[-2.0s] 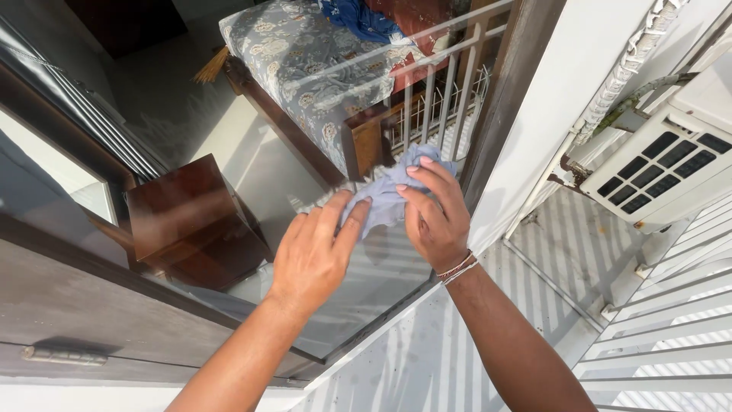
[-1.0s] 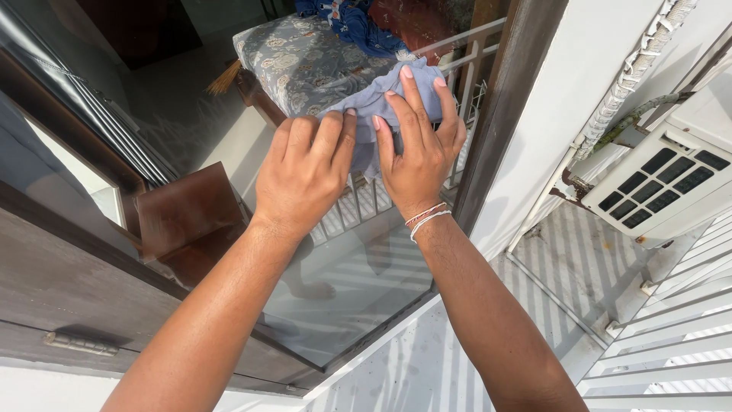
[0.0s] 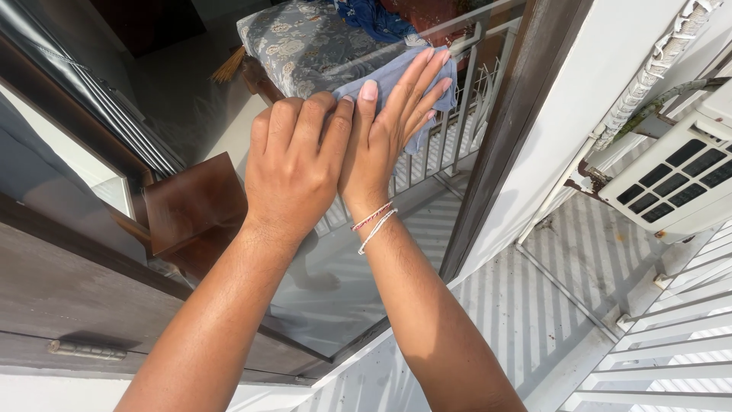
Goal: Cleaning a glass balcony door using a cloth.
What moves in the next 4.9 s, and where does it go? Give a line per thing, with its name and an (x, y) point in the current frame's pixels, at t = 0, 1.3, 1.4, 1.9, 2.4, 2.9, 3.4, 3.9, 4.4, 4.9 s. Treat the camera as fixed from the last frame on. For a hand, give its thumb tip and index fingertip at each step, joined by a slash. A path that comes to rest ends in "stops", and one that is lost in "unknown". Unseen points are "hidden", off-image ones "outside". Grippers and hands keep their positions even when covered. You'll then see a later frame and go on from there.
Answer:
light blue cleaning cloth: (395, 92) (375, 118) (374, 119) (379, 132) (391, 155) (397, 167) (403, 186) (405, 209) (410, 226) (410, 242)
left hand: (341, 130)/(339, 101) (359, 179)/(361, 161) (355, 176)/(361, 160) (364, 189)/(370, 173) (378, 196)/(380, 183) (385, 217)/(389, 204) (382, 241)/(386, 234) (383, 277)/(386, 268) (382, 296)/(388, 287) (388, 302)/(393, 292)
right hand: (368, 86)/(430, 58) (360, 118)/(411, 94) (361, 123)/(411, 99) (362, 147)/(408, 122) (383, 199)/(412, 180) (381, 181)/(421, 157) (391, 196)/(428, 172) (397, 219)/(432, 194) (398, 236)/(433, 214) (399, 256)/(431, 232)

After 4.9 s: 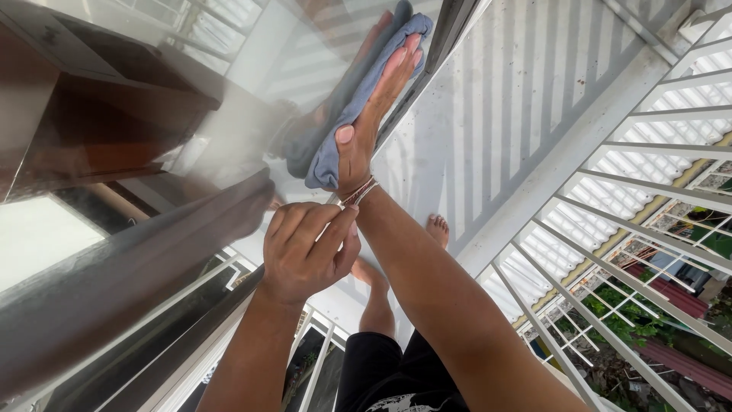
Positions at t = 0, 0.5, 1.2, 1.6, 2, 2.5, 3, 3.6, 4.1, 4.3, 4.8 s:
light blue cleaning cloth: (364, 98) (377, 114) (384, 116) (386, 121) (386, 120) (378, 127) (372, 137) (374, 156) (418, 180) (423, 182) (549, 68)
left hand: (349, 219)/(352, 208) (361, 218)/(366, 204) (395, 177)/(397, 167) (405, 170)/(406, 162) (405, 171)/(408, 163) (407, 172)/(410, 161) (409, 180)/(411, 170) (394, 202)/(384, 186) (413, 238)/(412, 221) (404, 261)/(402, 242) (381, 399)/outside
right hand: (347, 138)/(401, 61) (365, 139)/(405, 84) (377, 130)/(378, 102) (385, 129)/(375, 110) (387, 128)/(386, 104) (381, 130)/(373, 114) (391, 121)/(394, 108) (396, 152)/(383, 143) (458, 178)/(415, 153) (469, 178)/(425, 144) outside

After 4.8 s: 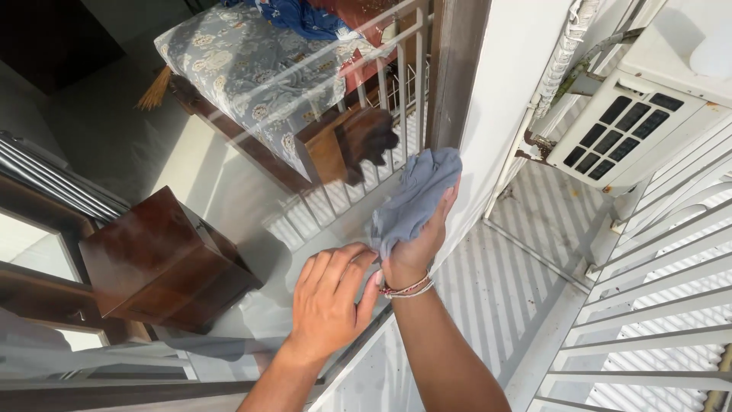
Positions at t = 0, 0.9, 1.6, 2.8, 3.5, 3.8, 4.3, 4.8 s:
light blue cleaning cloth: (414, 200) (348, 82) (352, 79) (375, 109) (379, 132) (380, 145) (385, 160) (385, 177)
left hand: (377, 274)/(370, 254) (302, 192)/(292, 166) (331, 157)/(314, 146) (360, 181)/(344, 152) (369, 204)/(357, 181) (369, 212)/(356, 198) (381, 225)/(364, 208) (385, 236)/(371, 214)
right hand: (452, 192)/(449, 162) (337, 59)/(389, 23) (337, 64)/(393, 29) (353, 104)/(408, 61) (379, 131)/(419, 95) (374, 148)/(417, 110) (344, 186)/(398, 152) (382, 177)/(416, 151)

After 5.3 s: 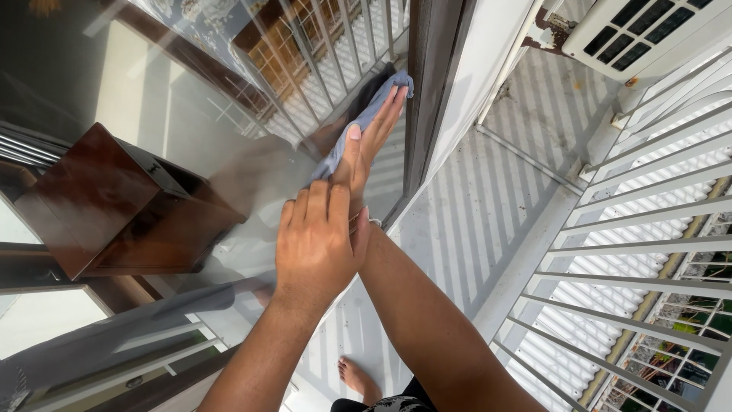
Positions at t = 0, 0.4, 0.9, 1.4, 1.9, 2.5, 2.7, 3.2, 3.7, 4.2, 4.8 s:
light blue cleaning cloth: (364, 126) (359, 140) (359, 173) (359, 202) (368, 212) (370, 219) (373, 220) (367, 237) (366, 239) (391, 276) (326, 93)
left hand: (361, 212)/(342, 193) (341, 231)/(333, 222) (335, 254)/(334, 244) (339, 266)/(336, 261) (353, 269)/(351, 262) (368, 263)/(365, 258) (370, 264)/(368, 260) (366, 279)/(363, 277) (368, 282)/(365, 279) (386, 313)/(380, 283) (262, 279)/(255, 263)
right hand: (359, 128)/(395, 90) (359, 139)/(387, 104) (359, 172)/(382, 143) (360, 202)/(382, 178) (369, 212)/(388, 192) (372, 218)/(388, 202) (374, 220)/(388, 205) (374, 229)/(380, 219) (376, 234)/(381, 221) (410, 274)/(387, 262) (349, 100)/(386, 18)

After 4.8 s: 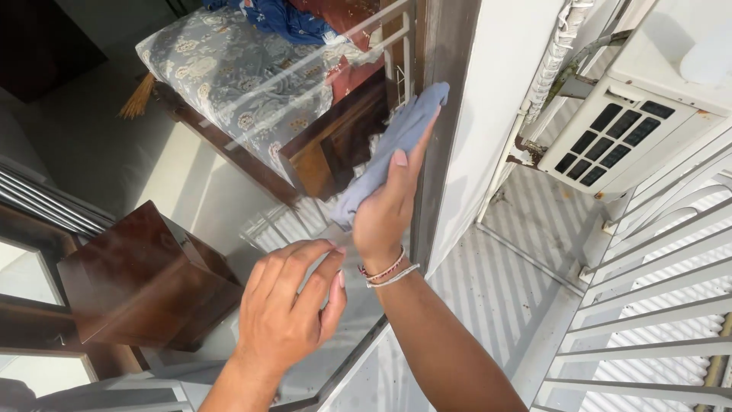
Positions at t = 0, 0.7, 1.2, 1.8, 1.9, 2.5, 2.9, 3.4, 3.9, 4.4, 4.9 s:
light blue cleaning cloth: (389, 154) (374, 70) (372, 80) (374, 112) (376, 122) (383, 183) (382, 211) (382, 246) (380, 282) (379, 286) (381, 290)
left hand: (337, 271)/(339, 254) (368, 194)/(364, 170) (372, 205)/(368, 184) (383, 220)/(383, 203) (384, 224)/(383, 206) (379, 257)/(378, 240) (380, 272)/(379, 257) (372, 298)/(372, 287) (371, 335)/(370, 326) (380, 344)/(378, 336) (390, 340)/(388, 332)
right hand: (405, 158)/(429, 115) (362, 63)/(408, 21) (365, 79)/(401, 32) (364, 124)/(394, 78) (364, 134)/(393, 89) (371, 194)/(396, 161) (372, 218)/(395, 192) (375, 253)/(395, 230) (380, 282)/(397, 264) (378, 285)/(395, 270) (387, 285)/(398, 275)

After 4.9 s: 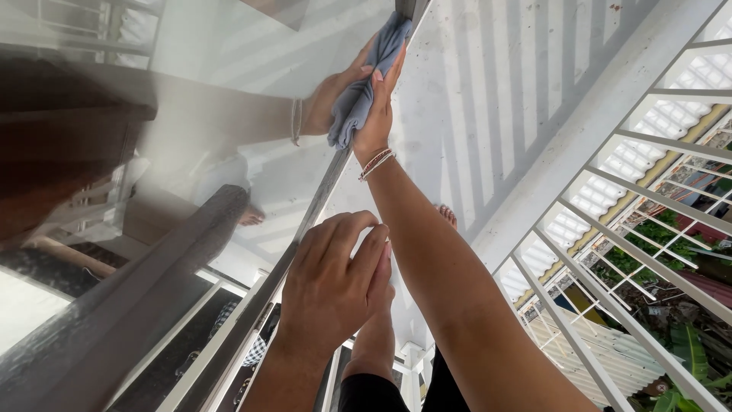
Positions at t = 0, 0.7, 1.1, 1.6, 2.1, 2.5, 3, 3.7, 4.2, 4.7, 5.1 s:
light blue cleaning cloth: (368, 87) (371, 95) (377, 255) outside outside outside outside hidden hidden hidden hidden
left hand: (384, 248)/(379, 230) (385, 266)/(382, 251) (359, 355)/(331, 305) outside outside outside unknown
right hand: (379, 77)/(400, 45) (386, 85)/(385, 63) (413, 244)/(384, 210) outside/(258, 378) outside outside outside unknown

